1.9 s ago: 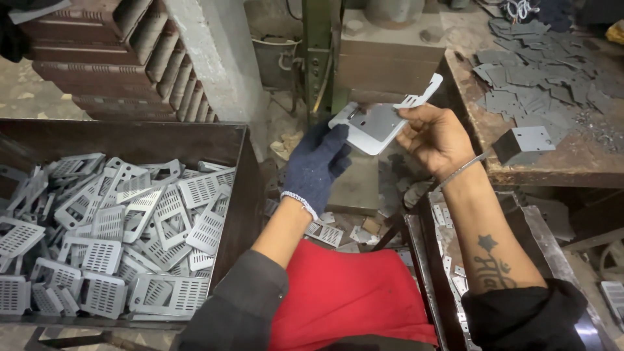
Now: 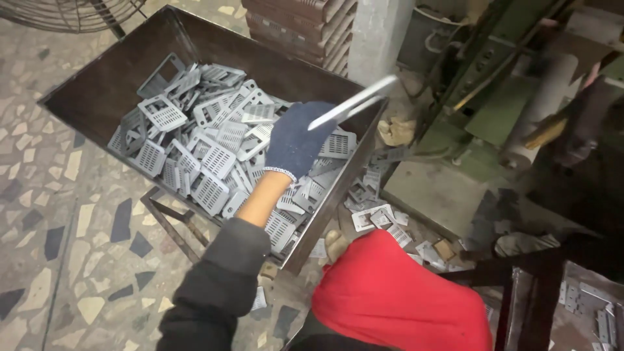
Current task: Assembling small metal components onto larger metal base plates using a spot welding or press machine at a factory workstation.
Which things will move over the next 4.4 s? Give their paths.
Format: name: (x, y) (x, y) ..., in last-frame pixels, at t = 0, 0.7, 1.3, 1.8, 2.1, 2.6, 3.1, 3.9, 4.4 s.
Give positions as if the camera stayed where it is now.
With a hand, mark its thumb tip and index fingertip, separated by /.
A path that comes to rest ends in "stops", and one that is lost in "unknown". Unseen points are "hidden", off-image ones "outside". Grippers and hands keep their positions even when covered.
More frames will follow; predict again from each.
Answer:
slotted metal base plate: (351, 103) (444, 203) (421, 253) (425, 273) (427, 272) (423, 268) (421, 265) (476, 195) (497, 166)
small metal hinge: hidden hidden hidden hidden (549, 296) (452, 290) (424, 295) (494, 222) (519, 194)
left hand: (331, 126)/(329, 113) (434, 184)/(441, 168) (414, 258)/(418, 249) (418, 280)/(424, 270) (419, 280)/(423, 273) (414, 281)/(417, 278) (414, 282)/(417, 279) (458, 213)/(464, 207) (478, 189)/(483, 185)

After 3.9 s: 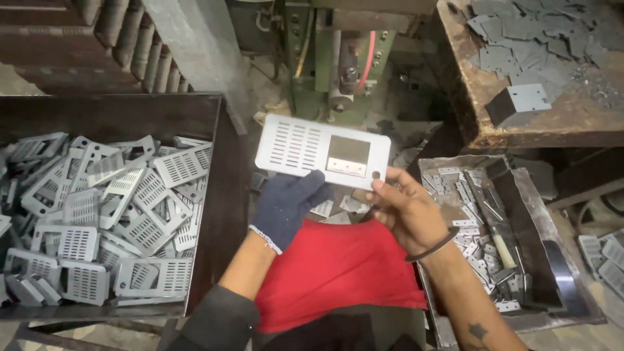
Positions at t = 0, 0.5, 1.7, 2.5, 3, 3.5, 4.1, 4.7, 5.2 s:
slotted metal base plate: (323, 152) (314, 123) (335, 57) (345, 59) (344, 55) (343, 53) (333, 52) (323, 49) (315, 54)
small metal hinge: (346, 168) (342, 139) (371, 68) (375, 69) (371, 67) (371, 65) (358, 63) (345, 61) (337, 69)
left hand: (315, 176)/(319, 168) (307, 152)/(312, 145) (313, 66)/(313, 67) (311, 64)/(313, 60) (311, 63)/(310, 59) (314, 61)/(310, 53) (297, 58)/(301, 59) (282, 55)/(288, 52) (293, 59)/(297, 54)
right hand: (379, 184)/(375, 174) (384, 157)/(378, 148) (407, 70)/(406, 70) (423, 72)/(421, 76) (419, 71)/(421, 79) (417, 72)/(417, 77) (405, 68)/(408, 77) (391, 69)/(391, 76) (425, 87)/(422, 93)

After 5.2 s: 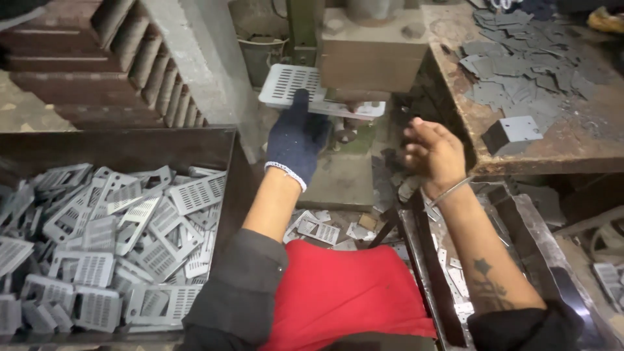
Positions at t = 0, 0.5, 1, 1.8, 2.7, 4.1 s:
slotted metal base plate: (320, 95) (308, 207) (293, 304) (378, 171) (383, 176) (386, 171)
small metal hinge: (339, 107) (306, 221) (278, 316) (356, 184) (360, 186) (363, 181)
small square metal cover plate: (521, 129) (521, 129) (530, 130) (373, 190) (377, 194) (380, 189)
left hand: (300, 99)/(305, 95) (294, 202)/(297, 195) (277, 303)/(283, 286) (341, 198)/(348, 186) (349, 200)/(355, 189) (353, 195)/(356, 185)
right hand: (419, 121)/(417, 127) (513, 144)/(559, 135) (512, 142)/(553, 136) (375, 215)/(398, 179) (402, 186)/(398, 181) (409, 182)/(404, 177)

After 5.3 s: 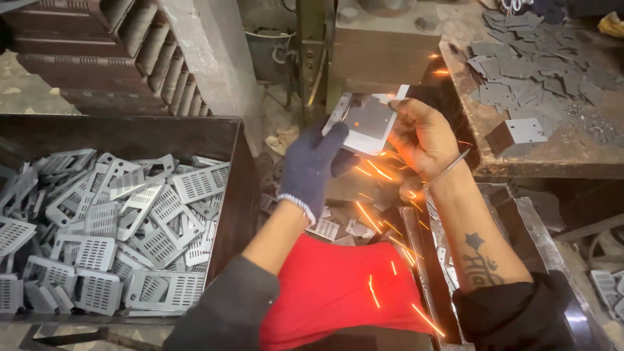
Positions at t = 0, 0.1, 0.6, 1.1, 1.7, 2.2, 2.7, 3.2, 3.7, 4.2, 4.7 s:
slotted metal base plate: (371, 109) (370, 109) (374, 104) (373, 100) (367, 103) (487, 188) hidden hidden hidden hidden hidden
small square metal cover plate: (370, 118) (369, 117) (374, 111) (375, 107) (372, 108) (479, 202) hidden hidden hidden hidden hidden
slotted metal base plate: (164, 292) (164, 292) (164, 292) (164, 292) (164, 292) (164, 292) (164, 292) (164, 292) (164, 292) (174, 288) (195, 216)
left hand: (338, 128)/(343, 121) (339, 134)/(340, 120) (346, 129)/(342, 108) (346, 125)/(344, 108) (346, 120)/(349, 114) (309, 163)/(307, 150) (229, 211)/(218, 206) (226, 210)/(220, 209) (201, 237)/(177, 222) (190, 239)/(188, 237) (178, 185)/(184, 172)
right hand: (398, 103)/(391, 101) (399, 103)/(393, 102) (404, 97)/(399, 94) (403, 92)/(400, 92) (404, 83)/(399, 86) (512, 217)/(520, 191) unknown

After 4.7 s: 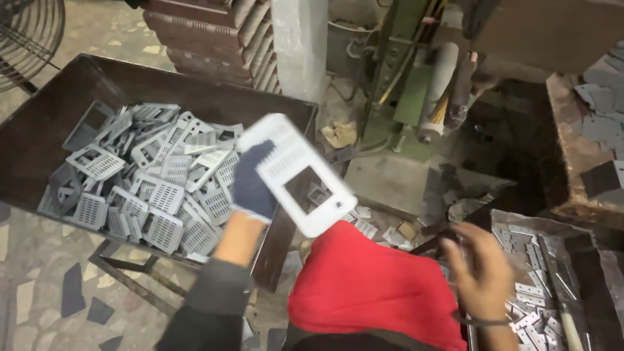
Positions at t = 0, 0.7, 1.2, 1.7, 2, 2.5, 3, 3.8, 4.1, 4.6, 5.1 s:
slotted metal base plate: (295, 175) (392, 186) (382, 229) (423, 245) (423, 237) (438, 191) (446, 179) (464, 134) (471, 131) (478, 118) (475, 115)
small metal hinge: hidden hidden hidden hidden (507, 255) (427, 215) (426, 208) (447, 173) (450, 166) (458, 154) (458, 145)
left hand: (263, 149)/(269, 139) (366, 176)/(373, 175) (350, 227)/(356, 221) (392, 260)/(396, 243) (392, 247)/(397, 238) (401, 207)/(409, 203) (405, 196)/(413, 191) (414, 161)/(419, 152) (422, 153)/(422, 148) (431, 146)/(431, 148) (414, 148)/(427, 142)
right hand: (446, 246)/(457, 229) (425, 205)/(409, 202) (506, 282)/(517, 280) (494, 288)/(498, 286) (517, 255)/(519, 249) (434, 221)/(441, 214) (431, 220)/(436, 214) (478, 195)/(478, 187) (482, 190)/(482, 180) (489, 181)/(488, 169) (497, 169)/(492, 162)

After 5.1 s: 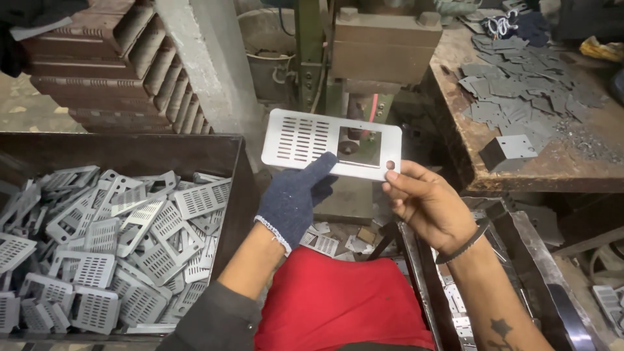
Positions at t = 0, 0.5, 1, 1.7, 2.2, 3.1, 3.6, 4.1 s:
slotted metal base plate: (331, 145) (331, 155) (329, 155) (337, 147) (340, 140) (335, 110) stops
small metal hinge: (358, 160) (357, 169) (355, 166) (364, 163) (366, 153) (359, 118) (358, 119) (363, 124)
left hand: (320, 170)/(332, 162) (335, 168)/(332, 164) (333, 168)/(336, 164) (338, 162)/(339, 156) (333, 157)/(339, 153) (329, 118)/(332, 118) (329, 118)/(331, 120) (327, 119)/(331, 124)
right hand: (394, 174)/(390, 169) (390, 178)/(386, 172) (390, 179)/(385, 173) (398, 176)/(396, 171) (404, 161)/(401, 158) (393, 122)/(391, 124) stops

